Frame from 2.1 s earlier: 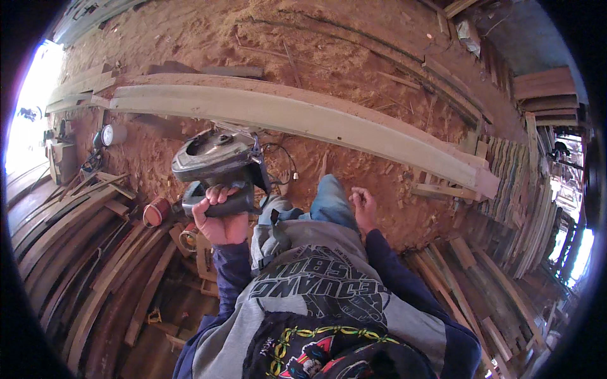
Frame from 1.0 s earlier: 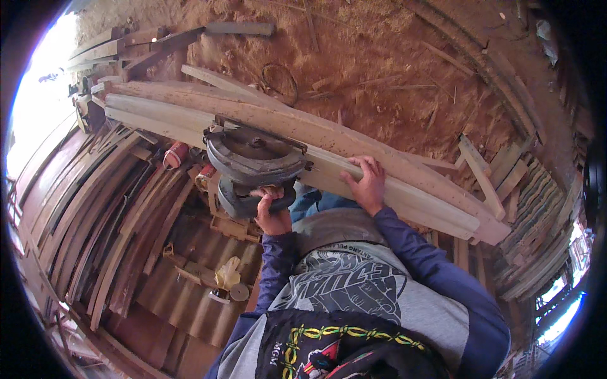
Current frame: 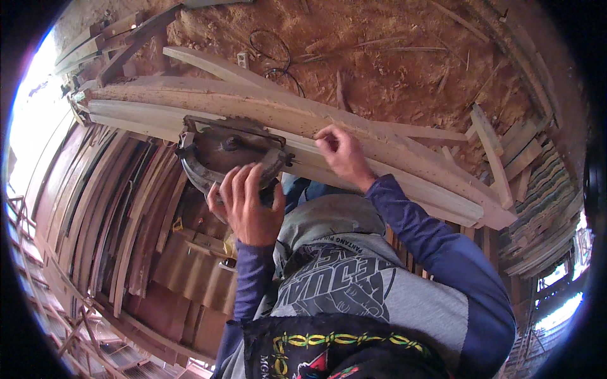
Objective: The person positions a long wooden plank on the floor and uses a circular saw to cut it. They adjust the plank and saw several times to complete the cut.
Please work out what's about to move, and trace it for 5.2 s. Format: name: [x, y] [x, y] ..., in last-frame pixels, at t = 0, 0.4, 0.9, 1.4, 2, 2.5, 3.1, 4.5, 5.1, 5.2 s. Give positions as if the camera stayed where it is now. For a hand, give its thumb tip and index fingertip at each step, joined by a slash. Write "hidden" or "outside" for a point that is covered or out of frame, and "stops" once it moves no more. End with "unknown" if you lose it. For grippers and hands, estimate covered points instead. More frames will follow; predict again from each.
circular saw: [233, 161] [224, 160] [223, 163] [229, 162] [229, 161] [225, 161] [222, 164] [221, 158] stops
left hand: [272, 191]/[254, 171] [280, 164]/[277, 150] [279, 163]/[278, 153] [284, 163]/[282, 154] [285, 161]/[283, 152] [282, 158]/[282, 154] [282, 163]/[277, 153] [275, 180]/[274, 166] stops
right hand: [319, 139]/[320, 137] [286, 165]/[283, 170] [288, 169]/[285, 173] [292, 169]/[298, 174] [296, 159]/[294, 163] [289, 136]/[286, 131] [285, 143]/[277, 136] [282, 182]/[289, 171] [284, 177]/[291, 174] [284, 177]/[290, 176]

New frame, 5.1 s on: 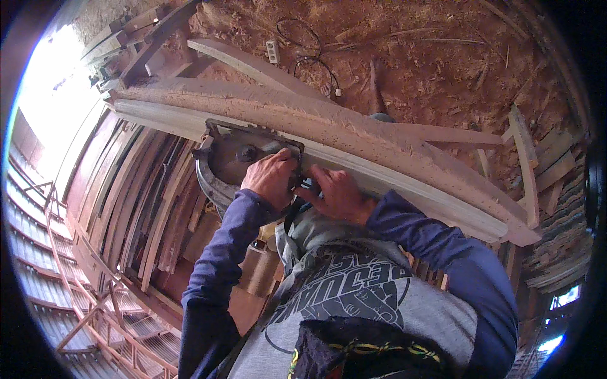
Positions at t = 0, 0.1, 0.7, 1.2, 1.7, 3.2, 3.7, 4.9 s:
circular saw: [237, 165] [237, 165] [236, 163] [235, 153] [229, 147] [246, 141] [248, 120] [254, 131]
left hand: [290, 185]/[289, 171] [291, 185]/[290, 171] [290, 187]/[291, 169] [290, 179]/[296, 162] [298, 173]/[297, 158] [248, 242]/[236, 245] [288, 177]/[288, 175] [257, 145]/[264, 145]
right hand: [300, 184]/[309, 178] [300, 184]/[308, 180] [302, 179]/[306, 178] [303, 177]/[309, 174] [310, 164]/[313, 164] [279, 167]/[279, 147] [258, 148]/[256, 131] [236, 149]/[231, 170]

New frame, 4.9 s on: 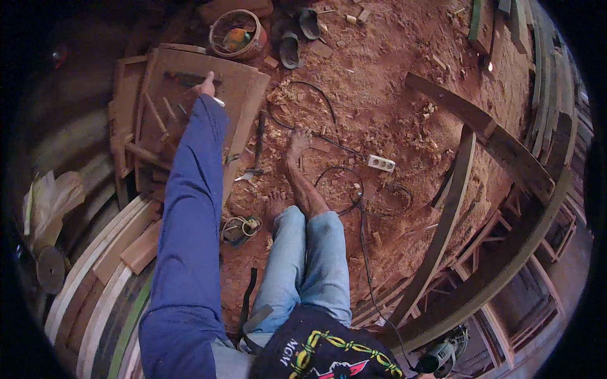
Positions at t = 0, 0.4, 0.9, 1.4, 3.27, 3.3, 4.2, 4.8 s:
circular saw: [444, 352] [441, 354] [443, 352] [442, 374] [441, 362] [441, 362] [441, 345] [440, 357]
long dark pliers: [190, 79] [181, 74] [273, 311] outside [403, 377] [403, 376] [403, 374] outside
left hand: [212, 74]/[203, 83] [192, 70]/[193, 75] [274, 262]/[268, 264] [322, 378]/[322, 369] [421, 349]/[417, 345] [421, 349]/[417, 344] [420, 333]/[414, 328] outside/[385, 368]
right hand: [447, 357]/[448, 365] [445, 357]/[445, 364] [434, 349]/[439, 353] [430, 354]/[439, 353] [391, 367]/[400, 356] [390, 367]/[401, 355] [393, 366]/[403, 353] outside/[397, 371]

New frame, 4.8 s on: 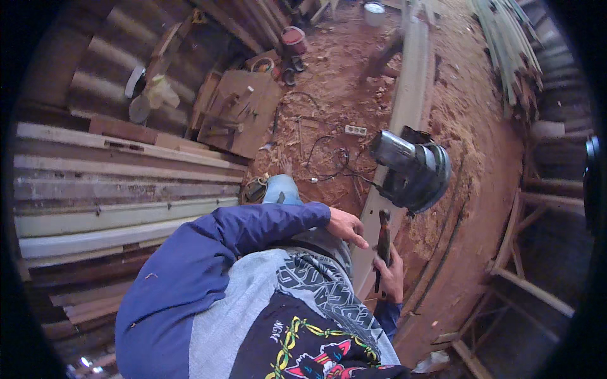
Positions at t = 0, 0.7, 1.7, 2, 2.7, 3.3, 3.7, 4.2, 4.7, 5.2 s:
circular saw: [413, 171] [407, 161] [462, 215] [468, 220] [443, 205] [415, 171] [412, 175] [411, 177] stops
long dark pliers: [382, 246] [261, 149] [246, 96] stops
black power cord with white plug: [334, 163] [334, 163] [334, 163] [334, 163] [334, 163] [334, 163] [316, 184] [283, 165] [281, 161] [288, 156]
left hand: [367, 244]/[359, 235] [272, 149]/[272, 156] [253, 103]/[245, 104] [248, 107]/[243, 107] [316, 148]/[321, 147] [360, 205]/[372, 187] [315, 175]/[315, 167] [271, 147]/[271, 136] [281, 143]/[277, 134] [288, 134]/[287, 126]
right hand: [375, 261]/[379, 242] [425, 165]/[448, 165] [470, 221]/[490, 224] [475, 228]/[495, 232] [446, 219]/[466, 221] [414, 178]/[428, 181] [410, 180]/[423, 185] [407, 189]/[422, 188] [408, 195]/[422, 191] [403, 192]/[427, 192]

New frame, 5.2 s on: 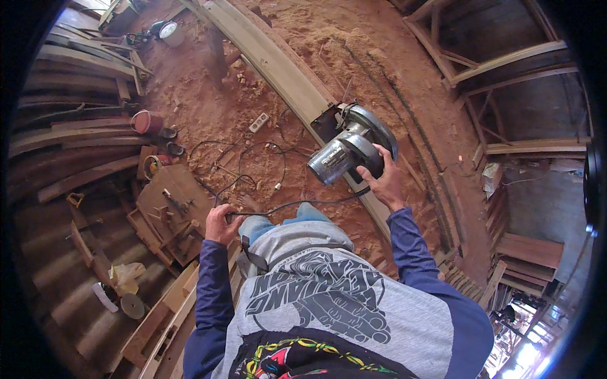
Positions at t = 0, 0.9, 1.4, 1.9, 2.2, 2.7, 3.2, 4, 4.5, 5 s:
black power cord with white plug: [251, 213] [274, 176] [257, 170] [216, 156] [201, 216] [180, 127] [191, 97] [274, 136] [281, 123] [281, 122]
left hand: [243, 218]/[233, 213] [199, 178]/[196, 176] [130, 139]/[130, 148] [100, 139]/[109, 139] [107, 171]/[110, 163] [191, 233]/[188, 230] [205, 204]/[205, 195] [218, 201]/[215, 200] [228, 205]/[225, 204] [223, 199]/[221, 198]
right hand: [360, 168]/[374, 146] [361, 205]/[353, 212] [323, 221]/[317, 193] [357, 280]/[354, 273] [177, 172]/[183, 176] outside unknown

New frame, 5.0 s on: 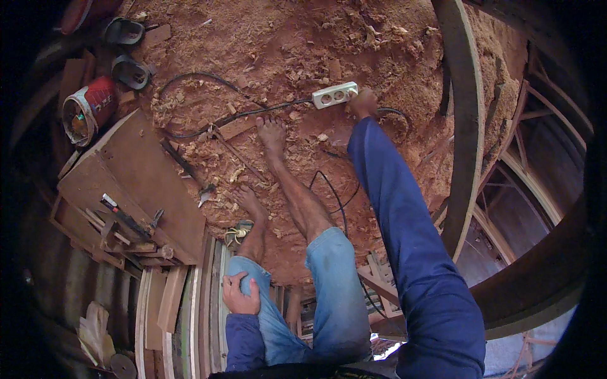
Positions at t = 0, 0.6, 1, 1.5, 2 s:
black power cord with white plug: [352, 94] [353, 93] [356, 149] stops
left hand: [252, 281]/[245, 274] [238, 268]/[232, 263] [238, 287]/[234, 276] unknown
right hand: [348, 91]/[359, 96] [348, 90]/[358, 90] [331, 216]/[343, 203] unknown

